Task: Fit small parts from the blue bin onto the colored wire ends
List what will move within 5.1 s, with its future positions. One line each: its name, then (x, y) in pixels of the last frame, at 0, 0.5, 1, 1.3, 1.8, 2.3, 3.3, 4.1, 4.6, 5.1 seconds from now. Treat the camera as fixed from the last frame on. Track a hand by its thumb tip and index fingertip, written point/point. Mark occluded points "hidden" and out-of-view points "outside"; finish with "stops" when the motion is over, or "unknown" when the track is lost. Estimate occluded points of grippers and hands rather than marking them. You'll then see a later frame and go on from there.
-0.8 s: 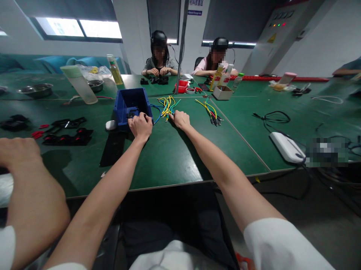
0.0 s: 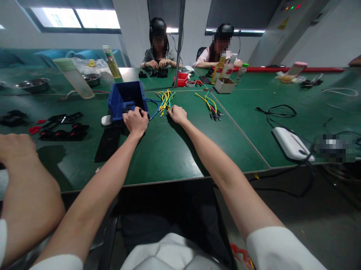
yellow-green wire: (170, 100) (183, 91) (192, 99) (191, 101) (191, 101) (186, 96) (194, 97) (190, 96) (197, 95) (199, 95)
left hand: (142, 111)/(141, 112) (141, 108)/(140, 108) (139, 107)/(140, 104) (150, 110)/(150, 106) (171, 126)/(172, 124) (171, 127)/(174, 125) (171, 125)/(171, 127) (172, 129)/(172, 129) (172, 126)/(171, 128) (174, 130)/(172, 131)
right hand: (168, 111)/(171, 112) (174, 105)/(175, 109) (182, 117)/(183, 120) (182, 117)/(182, 120) (182, 117)/(182, 120) (178, 119)/(178, 120) (183, 116)/(182, 121) stops

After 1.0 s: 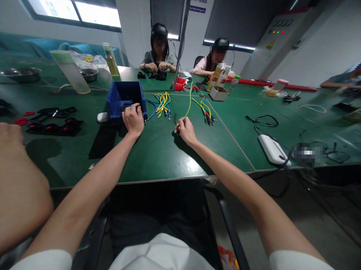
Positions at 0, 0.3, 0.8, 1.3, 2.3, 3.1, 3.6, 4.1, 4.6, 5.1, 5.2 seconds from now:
yellow-green wire: (190, 103) (188, 104) (188, 105) (185, 100) (192, 101) (188, 100) (194, 99) (196, 100) (194, 97) stops
left hand: (139, 107)/(139, 104) (149, 110)/(150, 106) (168, 127)/(169, 125) (168, 128)/(171, 126) (169, 126)/(168, 128) (169, 130)/(169, 130) (169, 127)/(168, 129) (171, 131)/(169, 132) (169, 126)/(169, 126) (168, 125)/(168, 125) (167, 124)/(167, 125)

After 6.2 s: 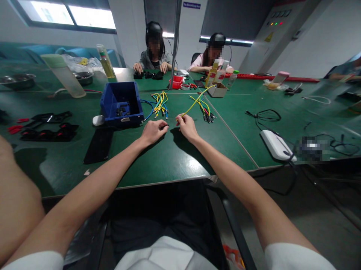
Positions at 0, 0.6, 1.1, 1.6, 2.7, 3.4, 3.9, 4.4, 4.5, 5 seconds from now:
yellow-green wire: (196, 100) (191, 102) (189, 101) (190, 100) (195, 103) (194, 100) (195, 106) stops
right hand: (178, 117)/(176, 119) (174, 119)/(173, 120) (171, 120)/(172, 120) (169, 122)/(171, 121) (171, 120)/(175, 119) (170, 123)/(174, 122) (169, 126)/(174, 125) stops

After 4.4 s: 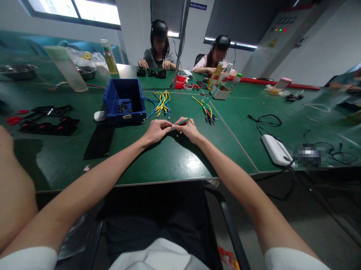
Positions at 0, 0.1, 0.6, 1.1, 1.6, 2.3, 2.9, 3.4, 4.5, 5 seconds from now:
left hand: (173, 129)/(174, 128) (170, 129)/(174, 127) (171, 128)/(174, 128) (172, 129)/(173, 127) (169, 130)/(174, 125) (169, 127)/(170, 126) (172, 125)/(170, 124) (175, 127)/(171, 126) (171, 127)/(169, 130) (171, 127)/(167, 135)

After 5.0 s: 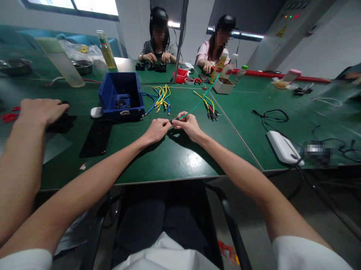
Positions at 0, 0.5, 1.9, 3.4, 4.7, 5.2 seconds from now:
yellow-green wire: (199, 103) (198, 102) (197, 98) (199, 94) (213, 96) (212, 97)
blue wire: (153, 100) (153, 100) (153, 100) (153, 100) (152, 94) (158, 81)
small black connector sleeve: (171, 121) (172, 123) (176, 118) (191, 119) (217, 115) hidden
left hand: (171, 124)/(167, 133) (169, 126)/(167, 133) (174, 122)/(171, 129) (156, 112)/(160, 108) (157, 107)/(157, 107) (158, 102)/(160, 99)
right hand: (172, 122)/(179, 118) (172, 122)/(178, 119) (175, 119)/(179, 109) (191, 119)/(197, 106) (215, 114)/(217, 108) (212, 114)/(216, 109)

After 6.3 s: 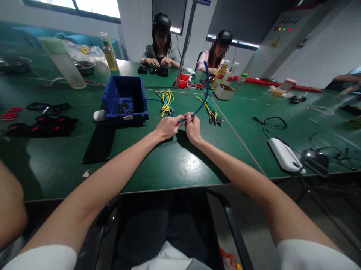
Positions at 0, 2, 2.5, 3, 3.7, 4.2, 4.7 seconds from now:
blue wire: (205, 98) (210, 102) (210, 103) (210, 103) (210, 104) (213, 110) (215, 104)
right hand: (188, 111)/(184, 118) (202, 109)/(195, 116) (201, 109)/(195, 116) (202, 109)/(195, 117) (201, 109)/(195, 117) (196, 111)/(196, 115) (194, 112)/(195, 115)

